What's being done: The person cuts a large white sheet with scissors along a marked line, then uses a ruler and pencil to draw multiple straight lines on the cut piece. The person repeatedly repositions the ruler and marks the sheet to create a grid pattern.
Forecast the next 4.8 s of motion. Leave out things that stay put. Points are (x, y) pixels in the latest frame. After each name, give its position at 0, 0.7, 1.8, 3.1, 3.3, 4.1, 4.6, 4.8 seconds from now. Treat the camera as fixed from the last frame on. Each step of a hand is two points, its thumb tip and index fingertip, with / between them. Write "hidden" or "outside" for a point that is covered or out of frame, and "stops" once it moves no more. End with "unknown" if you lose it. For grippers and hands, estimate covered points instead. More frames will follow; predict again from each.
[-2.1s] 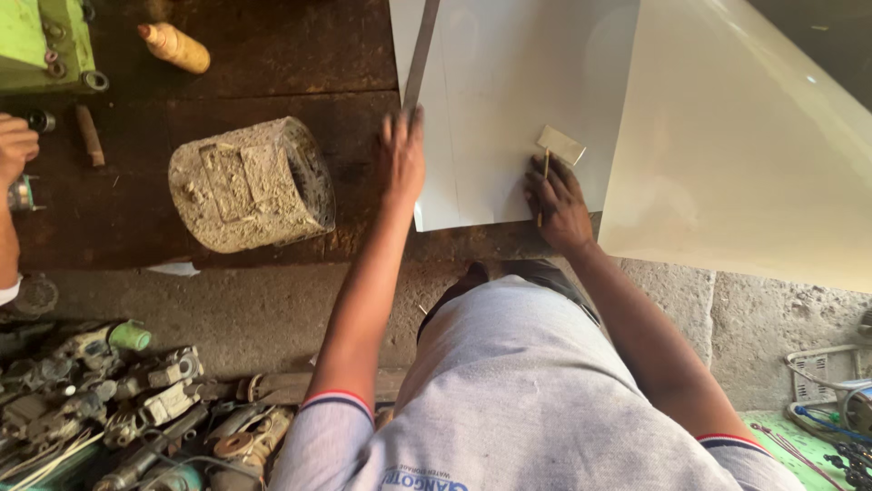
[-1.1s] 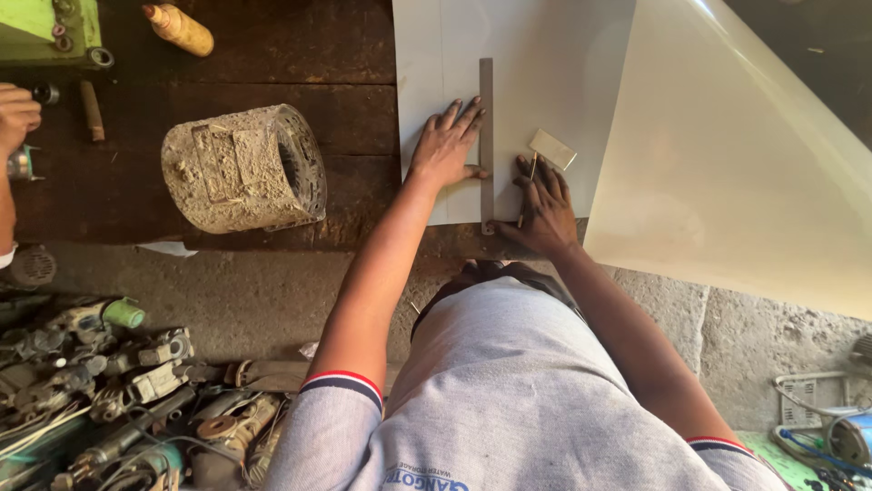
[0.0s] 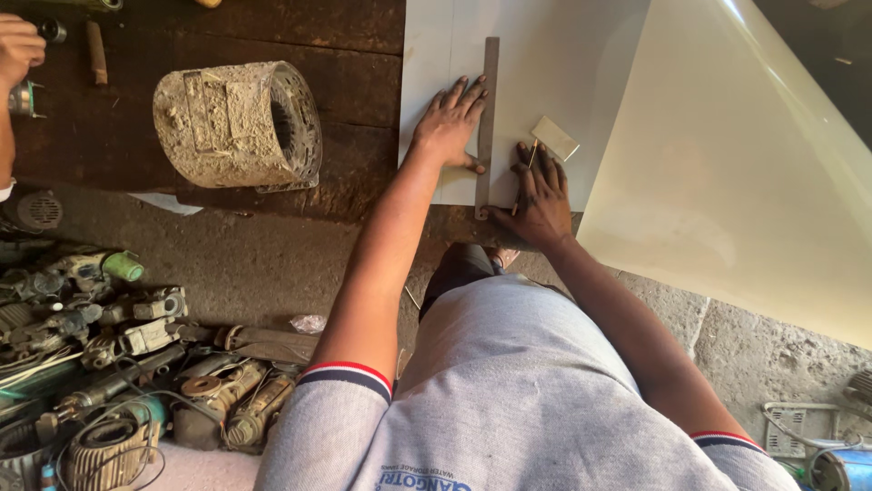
yellow pencil: (526, 173) (527, 174) (529, 173) (533, 171) (512, 171) (504, 69) (522, 174) (524, 107)
right hand: (487, 213)/(519, 163) (486, 213)/(522, 159) (488, 216)/(520, 164) (522, 166)/(526, 157) (502, 171)/(502, 162) (496, 77)/(493, 57) (514, 170)/(505, 156) (516, 126)/(516, 100)

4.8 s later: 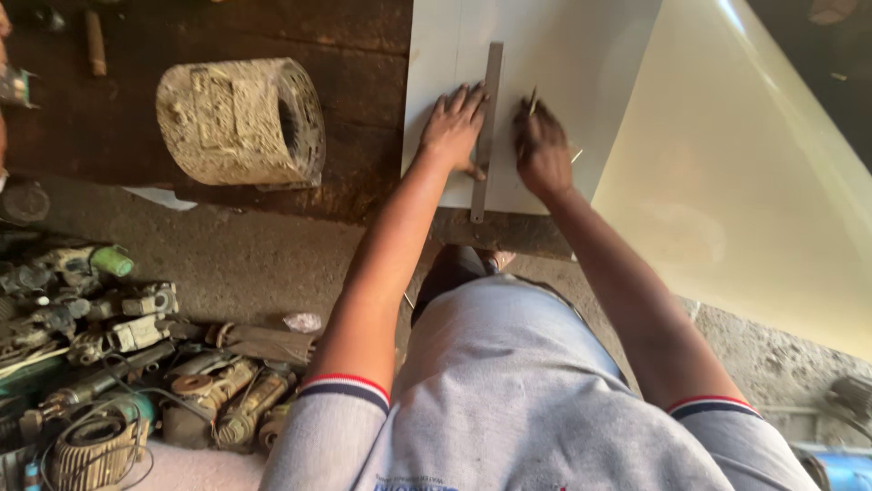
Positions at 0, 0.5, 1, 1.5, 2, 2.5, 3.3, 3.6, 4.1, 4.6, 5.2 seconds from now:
steel ruler: (486, 132) (473, 104) (477, 67) (477, 60) (477, 57) (479, 54) (466, 54) (466, 51) (456, 53) (448, 42) (457, 67)
yellow pencil: (530, 115) (518, 185) (494, 183) (496, 186) (495, 185) (496, 182) (517, 107) (513, 104) (490, 134) (474, 11) (530, 162)
large glossy white sheet: (606, 123) (600, 146) (575, 138) stops
left hand: (478, 182)/(484, 97) (471, 154)/(462, 68) (470, 130)/(458, 47) (469, 130)/(458, 45) (468, 129)/(458, 44) (469, 130)/(457, 43) (468, 129)/(458, 39) (469, 127)/(458, 38) (468, 129)/(458, 42) (466, 133)/(457, 44) (459, 127)/(448, 56)
right hand: (522, 134)/(522, 108) (512, 207)/(513, 198) (505, 208)/(494, 195) (501, 204)/(492, 192) (501, 203)/(492, 191) (502, 199)/(493, 187) (514, 102)/(510, 90) (512, 101)/(511, 87) (490, 141)/(486, 120) (470, 19)/outside (522, 179)/(519, 153)

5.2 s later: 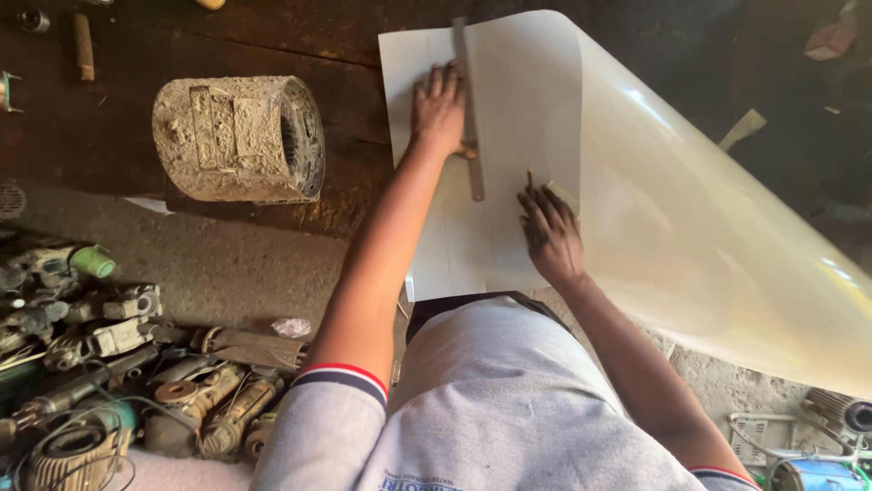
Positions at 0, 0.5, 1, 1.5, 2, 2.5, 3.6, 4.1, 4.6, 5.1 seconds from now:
steel ruler: (469, 109) (414, 115) (372, 133) stops
yellow pencil: (533, 194) (533, 150) (465, 172) (475, 149) (374, 194) stops
large glossy white sheet: (586, 170) (595, 168) (572, 158) (582, 151) (580, 149) (613, 166) (574, 136) (636, 128) (612, 140) (606, 156)
brass-handled scissors: hidden hidden hidden hidden hidden hidden (699, 304) (654, 326) (532, 283) (520, 297)
left hand: (463, 153)/(456, 81) (465, 195)/(460, 157) (490, 192)/(493, 153) (506, 162)/(510, 129) (465, 199)/(460, 162) (477, 195)/(475, 158) (472, 196)/(471, 163) (460, 200)/(452, 167) (457, 200)/(456, 171) (455, 196)/(446, 163)
right hand: (525, 214)/(524, 189) (522, 174)/(519, 137) (510, 183)/(520, 147) (544, 185)/(546, 156) (533, 175)/(531, 151) (617, 277)/(650, 252) (677, 297)/(691, 283) (638, 335)/(648, 326) (553, 314)/(538, 298) (519, 329)/(516, 328)

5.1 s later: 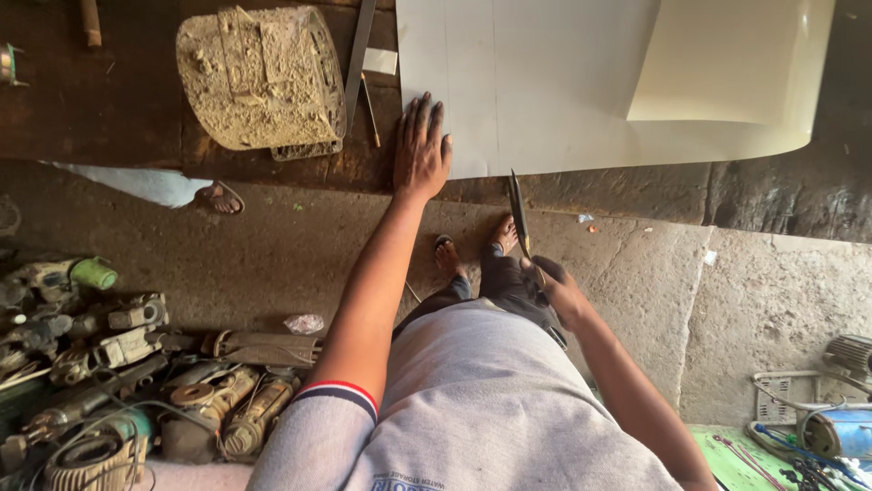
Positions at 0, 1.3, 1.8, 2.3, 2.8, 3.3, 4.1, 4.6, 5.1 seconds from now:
brass-handled scissors: (523, 235) (503, 225) (503, 221) (501, 215) (502, 198) (501, 178) (498, 164) (496, 147) (496, 130)
right hand: (526, 265)/(522, 269) (495, 254)/(495, 259) (497, 249)/(498, 252) (493, 243)/(491, 245) (493, 225)/(491, 229) (494, 205)/(493, 217) (489, 190)/(491, 203) (486, 171)/(489, 189) (488, 153)/(485, 166)

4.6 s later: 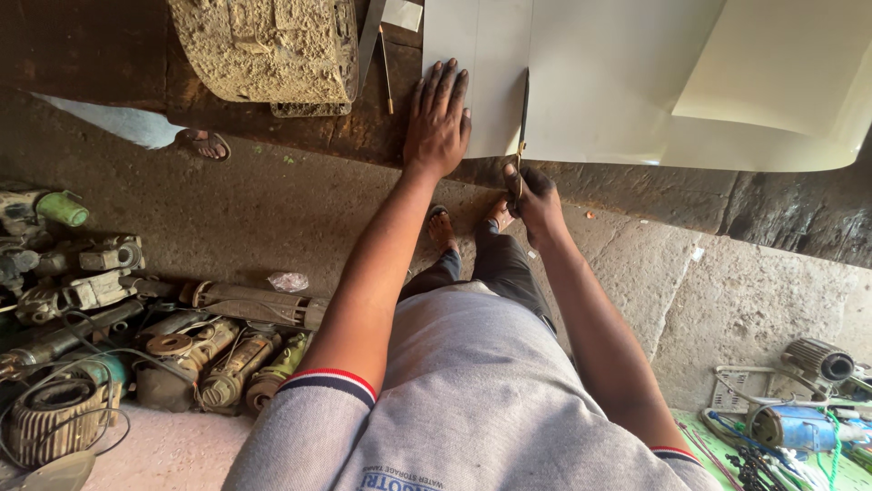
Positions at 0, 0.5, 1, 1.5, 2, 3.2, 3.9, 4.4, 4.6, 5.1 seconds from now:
large glossy white sheet: (631, 75) (625, 61) (627, 51) (623, 41) (630, 36) outside outside outside outside outside
brass-handled scissors: (522, 140) (523, 122) (525, 108) (526, 99) (529, 90) (540, 41) (541, 21) outside outside outside
right hand: (509, 165)/(507, 185) (512, 146)/(504, 159) (517, 127)/(509, 140) (519, 121)/(511, 132) (516, 109)/(512, 126) (525, 66)/(517, 86) (527, 42)/(520, 55) (527, 12)/(518, 28) (522, 9)/(521, 38) outside

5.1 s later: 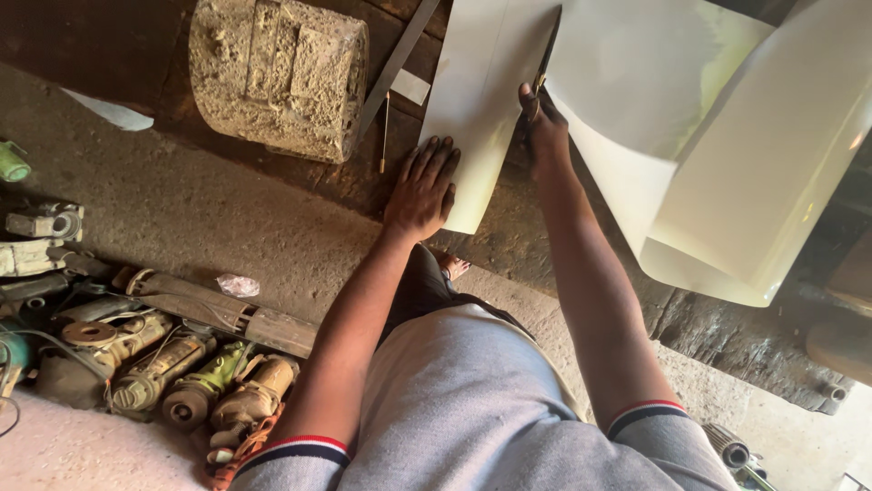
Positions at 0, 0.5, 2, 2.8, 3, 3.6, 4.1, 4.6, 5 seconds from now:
steel ruler: (395, 63) (395, 63) (395, 63) (395, 63) (395, 63) (395, 63) (390, 37) (371, 25) (353, 18)
large glossy white sheet: (668, 123) (680, 110) (703, 85) (783, 88) (783, 88) hidden hidden hidden hidden
white sheet strip: hidden hidden hidden (485, 88) (492, 90) (545, 176) (541, 181) (602, 194) (609, 186)
brass-handled scissors: (541, 78) (544, 60) (551, 19) (533, 249) (576, 262) (683, 275) (684, 300) stops
left hand: (452, 183)/(454, 149) (453, 181)/(455, 147) (452, 180)/(454, 146) (450, 185)/(452, 148) (451, 188)/(454, 150) (505, 188)/(532, 176) (382, 90)/(407, 51) (361, 31)/(358, 6) (358, 34)/(351, 15)
right hand: (523, 86)/(517, 93) (525, 70)/(517, 86) (532, 30)/(529, 53) (522, 267)/(525, 277) (556, 278)/(567, 291) (675, 290)/(687, 286) (519, 248)/(536, 216) (542, 250)/(556, 216) (542, 249)/(551, 215)

